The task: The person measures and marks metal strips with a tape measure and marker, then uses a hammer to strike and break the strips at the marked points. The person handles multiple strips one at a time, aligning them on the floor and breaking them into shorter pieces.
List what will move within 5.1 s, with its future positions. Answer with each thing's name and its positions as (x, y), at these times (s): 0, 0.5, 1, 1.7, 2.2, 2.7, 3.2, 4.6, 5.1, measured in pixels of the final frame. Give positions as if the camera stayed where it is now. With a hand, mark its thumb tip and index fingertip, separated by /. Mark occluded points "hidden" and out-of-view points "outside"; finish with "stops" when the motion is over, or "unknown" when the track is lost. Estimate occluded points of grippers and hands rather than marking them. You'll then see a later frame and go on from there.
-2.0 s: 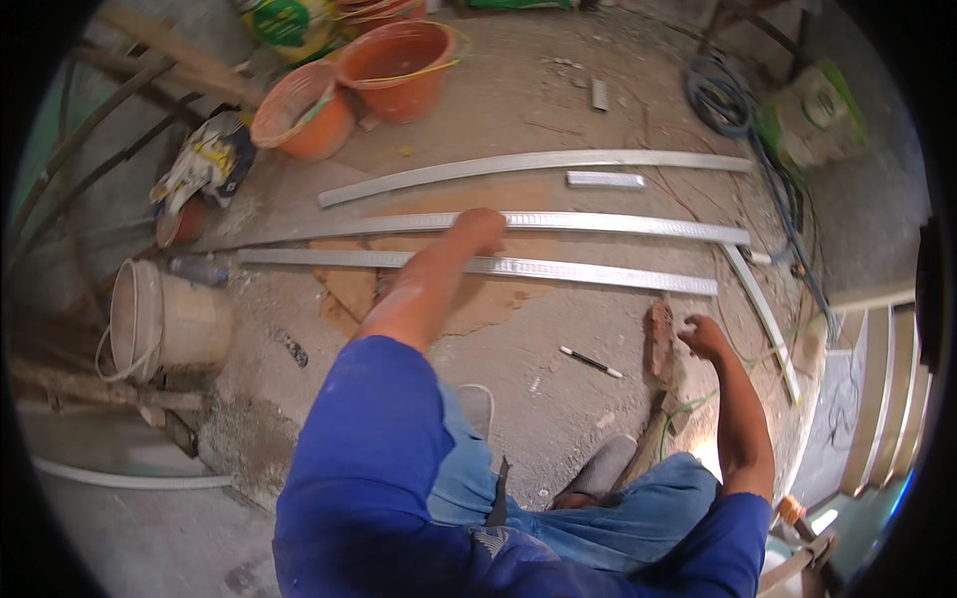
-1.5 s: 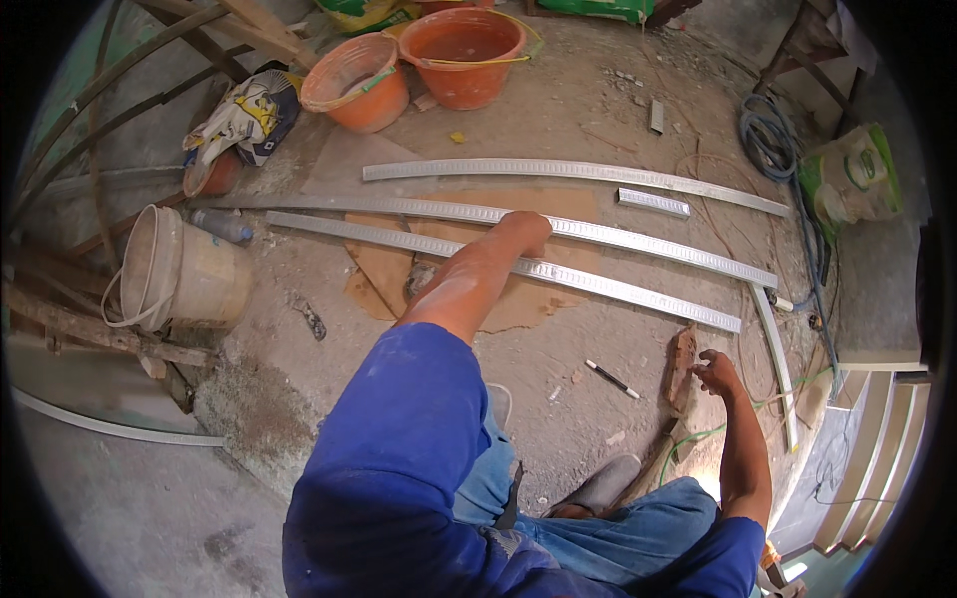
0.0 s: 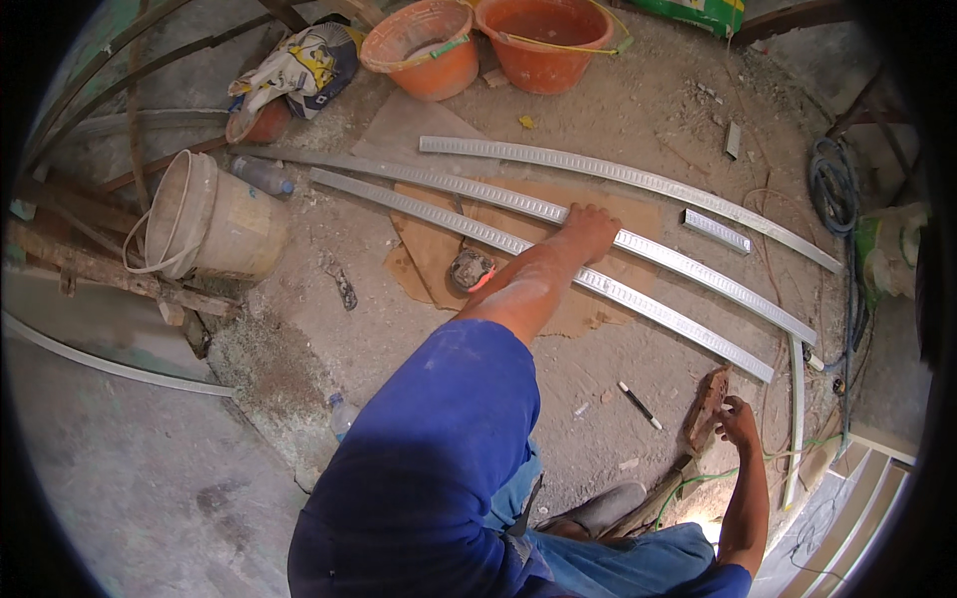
longest silver metal strip: (531, 206) (543, 210) (552, 194) (499, 253) (536, 274) (502, 259) (495, 257) (538, 303) (658, 373)
left hand: (598, 244)/(609, 229) (609, 236)/(615, 233) (641, 233)/(651, 227) (646, 348)/(664, 333) (363, 279)/(335, 275) (358, 274)/(338, 277) (355, 282)/(339, 271) (650, 222)/(649, 189) (609, 366)/(623, 338)
right hand: (716, 410)/(720, 403) (717, 436)/(723, 430) (749, 419)/(761, 402) (723, 393)/(735, 377) (713, 394)/(722, 375) (710, 401)/(719, 383) (706, 401)/(714, 381) (679, 411)/(692, 391) (687, 403)/(689, 388)

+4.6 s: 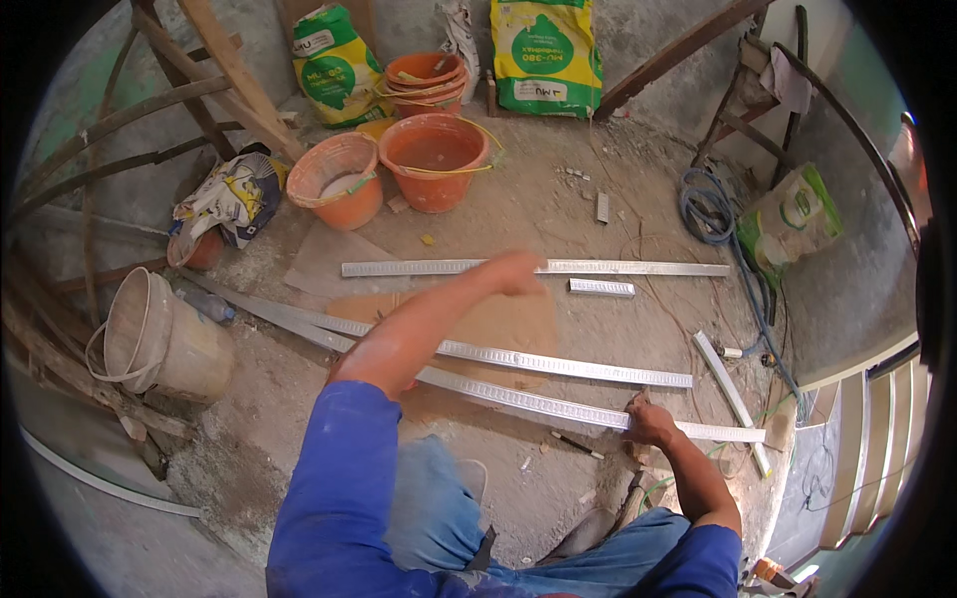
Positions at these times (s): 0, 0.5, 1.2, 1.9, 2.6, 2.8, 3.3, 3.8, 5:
longest silver metal strip: (471, 387) (596, 411) (594, 374) (567, 319) (568, 309) stops
metal strip with yellow label: (553, 266) (553, 266) (553, 266) (553, 266) (545, 271) (543, 271) (538, 264) (548, 371) (521, 444)
left hand: (544, 295)/(540, 270) (544, 420)/(551, 395) (549, 383)/(552, 359) (530, 311)/(529, 291) (493, 274)/(498, 260) (494, 273)/(500, 262) (467, 268)/(482, 251) (446, 357)/(458, 339) (467, 450)/(483, 430)
right hand: (624, 439)/(630, 419) (627, 429)/(625, 417) (655, 412)/(668, 389) (636, 429)/(650, 417) (636, 431)/(653, 419) (635, 432)/(651, 420) (650, 420)/(671, 400) (687, 414)/(698, 378) (603, 449)/(609, 432)

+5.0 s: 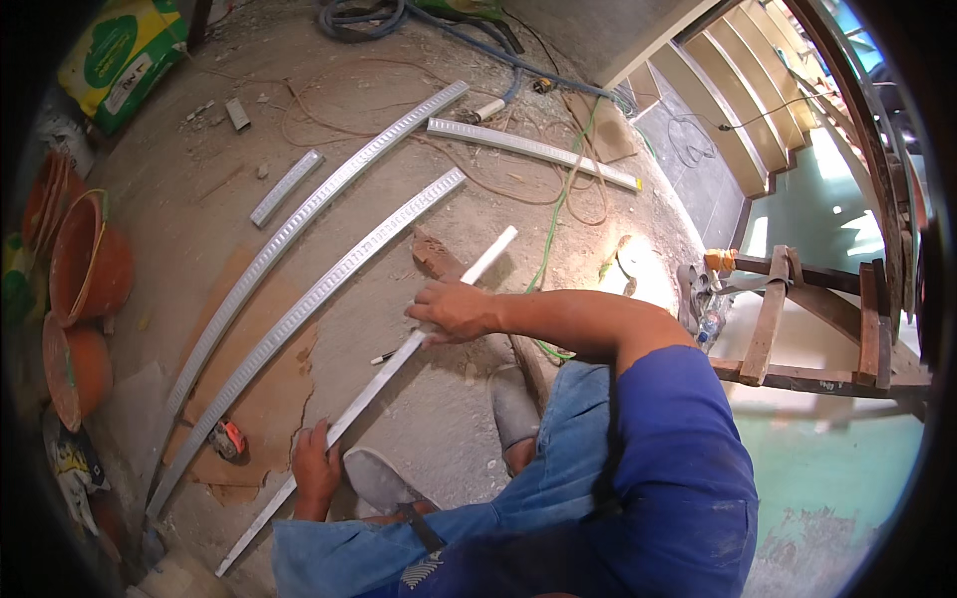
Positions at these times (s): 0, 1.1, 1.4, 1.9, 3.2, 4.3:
metal strip with yellow label: (374, 384) (378, 362) (366, 371) (320, 422) (285, 461) (313, 437)
short metal strip with yellow end: (541, 151) (532, 161) (516, 138) hidden (493, 240) (517, 286)
orange and black tape measure: (229, 440) (229, 440) (229, 440) (229, 440) (229, 440) (152, 402)
left hand: (338, 450)/(326, 424) (316, 462)/(298, 438) (320, 456)/(301, 431) (329, 439)/(310, 412) (275, 480)/(255, 466) (142, 404)/(151, 379)
right hand: (429, 333)/(420, 312) (509, 163)/(507, 153) (506, 148)/(506, 132) (539, 70)/(532, 33) (496, 266)/(459, 236) (512, 308)/(482, 286)

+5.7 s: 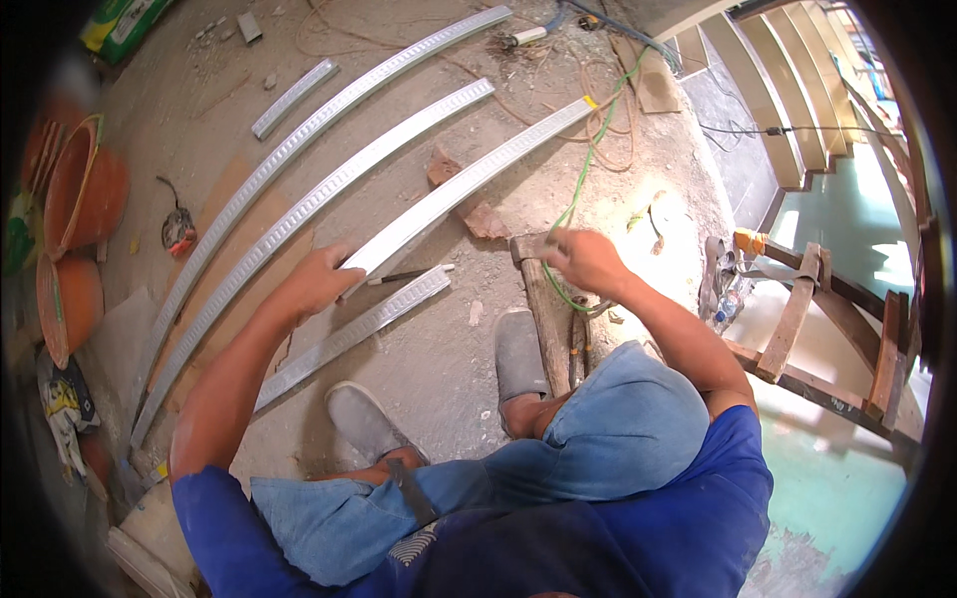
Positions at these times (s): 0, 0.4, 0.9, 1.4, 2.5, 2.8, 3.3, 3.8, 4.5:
metal strip with yellow label: (307, 363) (307, 363) (307, 363) (307, 363) (307, 363) (307, 363) (397, 337) (289, 401) (289, 401)
short metal strip with yellow end: (461, 185) (459, 189) (458, 185) (451, 182) (401, 212) (342, 260) (341, 265) (325, 281) (325, 279)
wooden-handled hammer: (541, 292) (541, 292) (541, 292) (539, 294) (570, 266) (567, 232) (553, 263) (569, 200) (559, 220)
thin green cord: (580, 187) (581, 196) (603, 184) (595, 163) stops
left hand: (362, 274)/(360, 268) (349, 291)/(352, 271) (343, 290)/(337, 271) (325, 279)/(315, 257) (286, 312)/(280, 274) (281, 333)/(271, 297) (381, 334)/(386, 292) (340, 294)/(338, 260) (353, 288)/(340, 255)
right hand: (542, 255)/(550, 243) (540, 289)/(553, 281) (569, 270)/(574, 260) (548, 278)/(564, 277) (550, 271)/(554, 264) (547, 240)/(555, 241) (536, 272)/(537, 263) (567, 199)/(561, 205) (549, 209)/(552, 212)

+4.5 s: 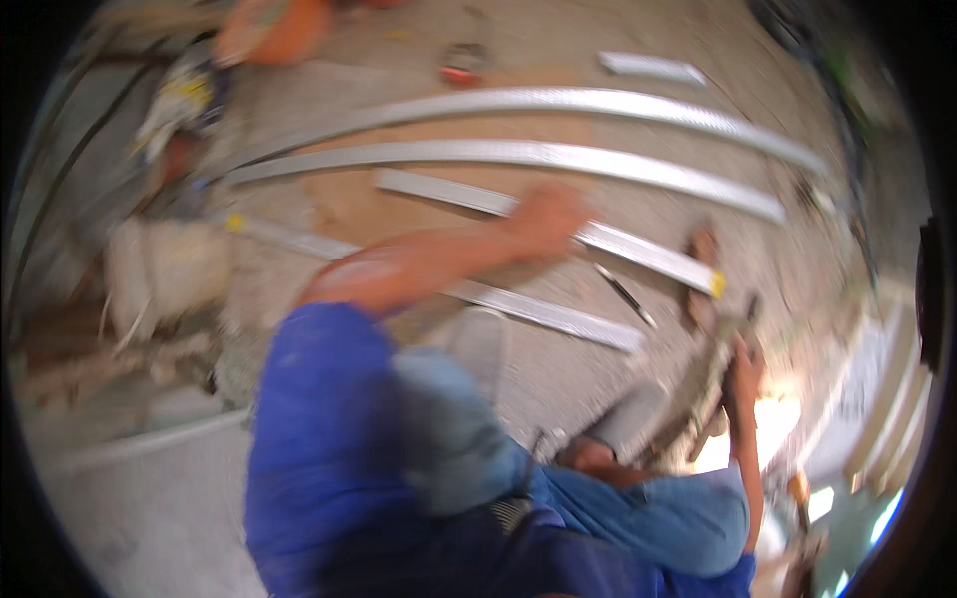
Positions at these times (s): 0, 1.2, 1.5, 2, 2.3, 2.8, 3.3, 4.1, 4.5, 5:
metal strip with yellow label: (456, 290) (544, 303) (615, 312) (616, 323) (682, 334) (694, 340) (693, 339) (684, 340) stops
orange and black tape measure: (464, 64) (464, 64) (464, 64) (464, 64) (464, 64) (464, 64) (464, 64) (464, 64) (459, 51) (624, 359)
wooden-handled hammer: (737, 351) (710, 369) stops
left hand: (576, 253)/(590, 220) (550, 328)/(562, 293) (482, 300)/(494, 268) (514, 301)/(523, 277) (506, 280)/(518, 268) (520, 285)/(533, 276) (528, 289)/(542, 281) (525, 177)/(526, 153) (474, 62)/(456, 36) (610, 363)/(615, 344)
right hand: (739, 337)/(735, 340) (672, 337)/(668, 319) (792, 360)/(794, 349) (768, 367)/(782, 351) (791, 420)/(797, 417) (680, 463)/(685, 468) (635, 461)/(640, 470) (637, 461)/(645, 469) (667, 404)/(673, 412) (606, 385)/(629, 289)

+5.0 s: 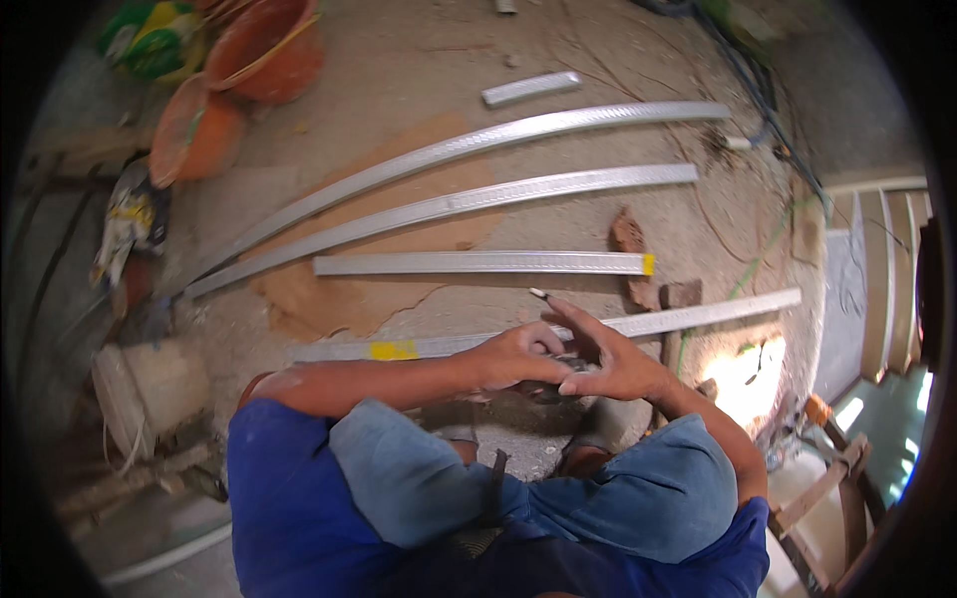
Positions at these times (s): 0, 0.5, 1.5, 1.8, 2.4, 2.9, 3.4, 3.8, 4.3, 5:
metal strip with yellow label: (606, 327) (606, 327) (606, 327) (606, 327) (606, 327) (606, 327) (625, 323) (650, 324) (626, 319) (611, 317)
orange and black tape measure: (565, 366) (580, 343) (553, 349) (531, 382) (538, 374) (439, 368) (523, 354) (590, 321) (532, 321) (342, 361)
left hand: (561, 373)/(564, 354) (556, 333)/(550, 316) (546, 373)/(556, 320) (528, 400)/(536, 362) (549, 396)/(528, 361) (470, 357)/(467, 361) (553, 334)/(537, 341) (610, 306)/(597, 314) (564, 307)/(547, 318) (369, 344)/(357, 352)
right hand: (562, 394)/(558, 302) (561, 361)/(568, 297) (554, 333)/(563, 338) (579, 354)/(567, 363) (548, 372)/(549, 367) (760, 313)/(754, 319) (706, 311)/(694, 315) (703, 310)/(694, 312) (725, 298)/(719, 297) (765, 301)/(769, 298)

